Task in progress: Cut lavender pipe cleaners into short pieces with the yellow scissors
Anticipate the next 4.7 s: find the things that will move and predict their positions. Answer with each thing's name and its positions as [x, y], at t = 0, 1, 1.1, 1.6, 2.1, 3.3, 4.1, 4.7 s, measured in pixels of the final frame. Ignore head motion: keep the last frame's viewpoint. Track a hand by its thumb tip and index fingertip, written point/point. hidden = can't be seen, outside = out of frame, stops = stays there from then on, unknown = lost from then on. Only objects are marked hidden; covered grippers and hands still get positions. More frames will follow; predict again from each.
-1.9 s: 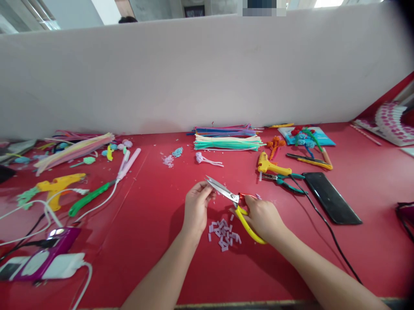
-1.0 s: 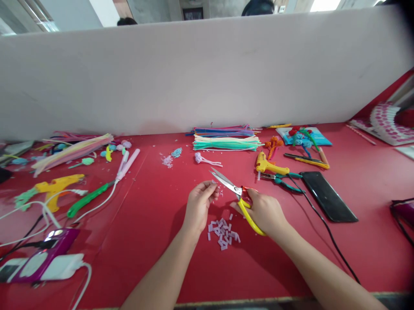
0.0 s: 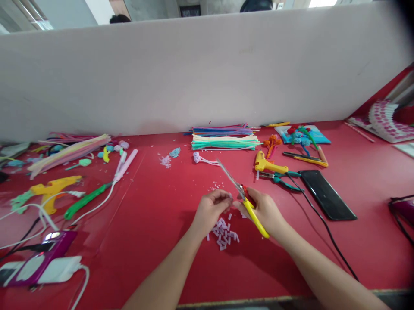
yellow-handled scissors: [244, 198] [235, 199] [235, 199] [237, 197] [245, 198] [234, 200] stops
short lavender pipe cleaner piece: [231, 196] [208, 181] [208, 181] [210, 181] [231, 195] [207, 183] stops
left hand: [230, 200]/[232, 201] [212, 187]/[214, 186] [212, 187]/[214, 186] [212, 187]/[213, 186] [229, 197]/[233, 201] [208, 188]/[209, 185] stops
right hand: [240, 204]/[245, 204] [234, 207]/[246, 207] [234, 208]/[247, 208] [237, 206]/[249, 207] [241, 201]/[244, 202] [233, 208]/[245, 205] stops

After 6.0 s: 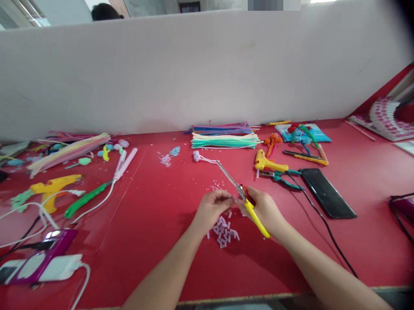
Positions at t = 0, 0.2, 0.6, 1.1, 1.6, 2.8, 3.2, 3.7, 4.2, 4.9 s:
yellow-handled scissors: [245, 198] [237, 194] [233, 198] [233, 199] [234, 199] [255, 181] [243, 191] [255, 182] [244, 191] [244, 195]
short lavender pipe cleaner piece: [234, 200] [211, 183] [206, 182] [205, 181] [205, 180] [234, 198] [235, 200] hidden hidden hidden
left hand: [232, 201]/[233, 201] [215, 188]/[216, 188] [208, 186]/[209, 185] [207, 186]/[209, 184] [207, 185]/[209, 183] [233, 199]/[235, 203] [236, 203]/[237, 206] [231, 204]/[233, 203] [228, 210]/[228, 209] [234, 204]/[235, 207]
right hand: [240, 203]/[246, 205] [237, 203]/[245, 195] [233, 207]/[243, 204] [235, 208]/[245, 208] [236, 208]/[245, 207] [251, 191]/[250, 193] [241, 200]/[240, 202] [255, 192]/[257, 195] [246, 199]/[247, 202] [240, 206]/[241, 209]

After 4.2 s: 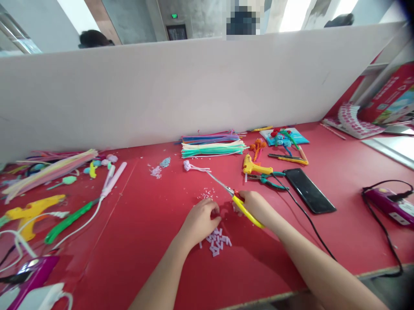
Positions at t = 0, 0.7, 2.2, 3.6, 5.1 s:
yellow-handled scissors: [234, 196] [232, 200] [225, 204] [233, 199] [225, 204]
short lavender pipe cleaner piece: hidden [225, 208] [197, 189] [219, 200] [196, 188]
left hand: [219, 217]/[219, 216] [223, 210]/[224, 212] [199, 194]/[200, 192] [218, 203]/[221, 205] [198, 193]/[201, 193]
right hand: [236, 204]/[238, 207] [230, 211]/[230, 215] [226, 213]/[236, 210] [228, 204]/[230, 206] [224, 214]/[235, 210]

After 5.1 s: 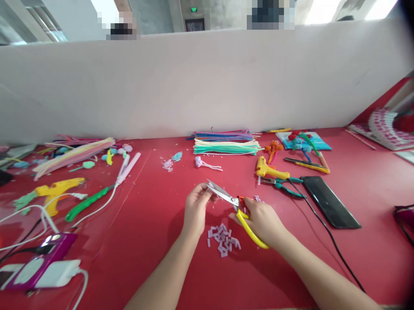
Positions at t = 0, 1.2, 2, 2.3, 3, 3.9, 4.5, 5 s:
short lavender pipe cleaner piece: [210, 185] [209, 185] [237, 208] [233, 206] [209, 187] stops
left hand: [212, 191]/[214, 191] [211, 190]/[213, 189] [237, 212]/[239, 214] [231, 205]/[232, 206] [212, 192]/[214, 190] stops

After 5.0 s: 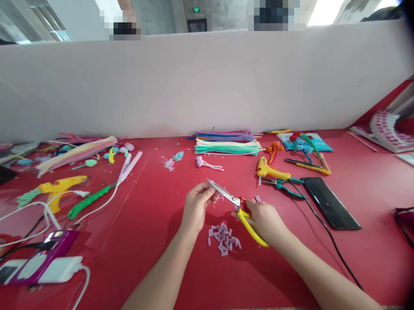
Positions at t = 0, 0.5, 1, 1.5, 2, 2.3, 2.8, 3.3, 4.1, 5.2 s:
yellow-handled scissors: [237, 205] [245, 200] [246, 204] [238, 205] [238, 206] [238, 206] [238, 204] [243, 202] [247, 205] [235, 206]
short lavender pipe cleaner piece: [211, 184] [234, 199] [237, 206] [211, 185] [210, 184] [210, 185] [211, 184] [218, 188] [237, 207] [210, 186]
left hand: [213, 190]/[215, 188] [232, 202]/[235, 205] [236, 207]/[237, 207] [213, 191]/[214, 189] [212, 190]/[215, 189] [213, 190]/[215, 189] [213, 190]/[215, 188] [218, 192]/[220, 191] [233, 207]/[234, 211] [213, 191]/[213, 191]
right hand: [238, 212]/[250, 215] [242, 205]/[245, 208] [243, 209]/[247, 210] [237, 213]/[249, 212] [237, 214]/[248, 213] [236, 214]/[248, 214] [238, 212]/[250, 215] [241, 208]/[249, 209] [244, 208]/[246, 211] [235, 214]/[245, 213]

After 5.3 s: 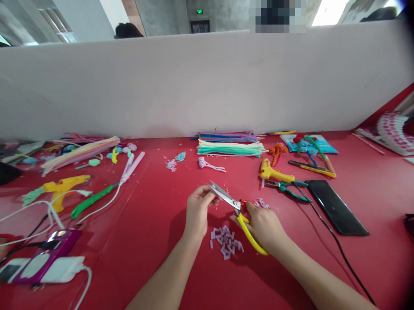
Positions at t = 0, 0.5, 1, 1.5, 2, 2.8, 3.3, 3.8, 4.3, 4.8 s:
yellow-handled scissors: [237, 208] [238, 209] [247, 201] [253, 204] [254, 206] [256, 198] [250, 199] [246, 207] stops
short lavender pipe cleaner piece: [212, 188] [211, 187] [227, 194] [240, 208] [243, 210] hidden hidden hidden hidden hidden
left hand: [215, 193]/[216, 193] [214, 193]/[216, 191] [226, 198]/[226, 198] [239, 211]/[240, 214] [240, 213]/[241, 215] [229, 230]/[238, 233] [234, 237]/[242, 243] [237, 212]/[238, 211] [238, 215]/[239, 213] [238, 216]/[242, 215]
right hand: [238, 218]/[248, 216] [238, 216]/[249, 218] [246, 208]/[253, 208] [246, 210]/[248, 212] [250, 210]/[251, 212] [262, 204]/[264, 204] [257, 208]/[261, 207] [247, 214]/[248, 215] [246, 215]/[249, 218] [245, 215]/[251, 217]

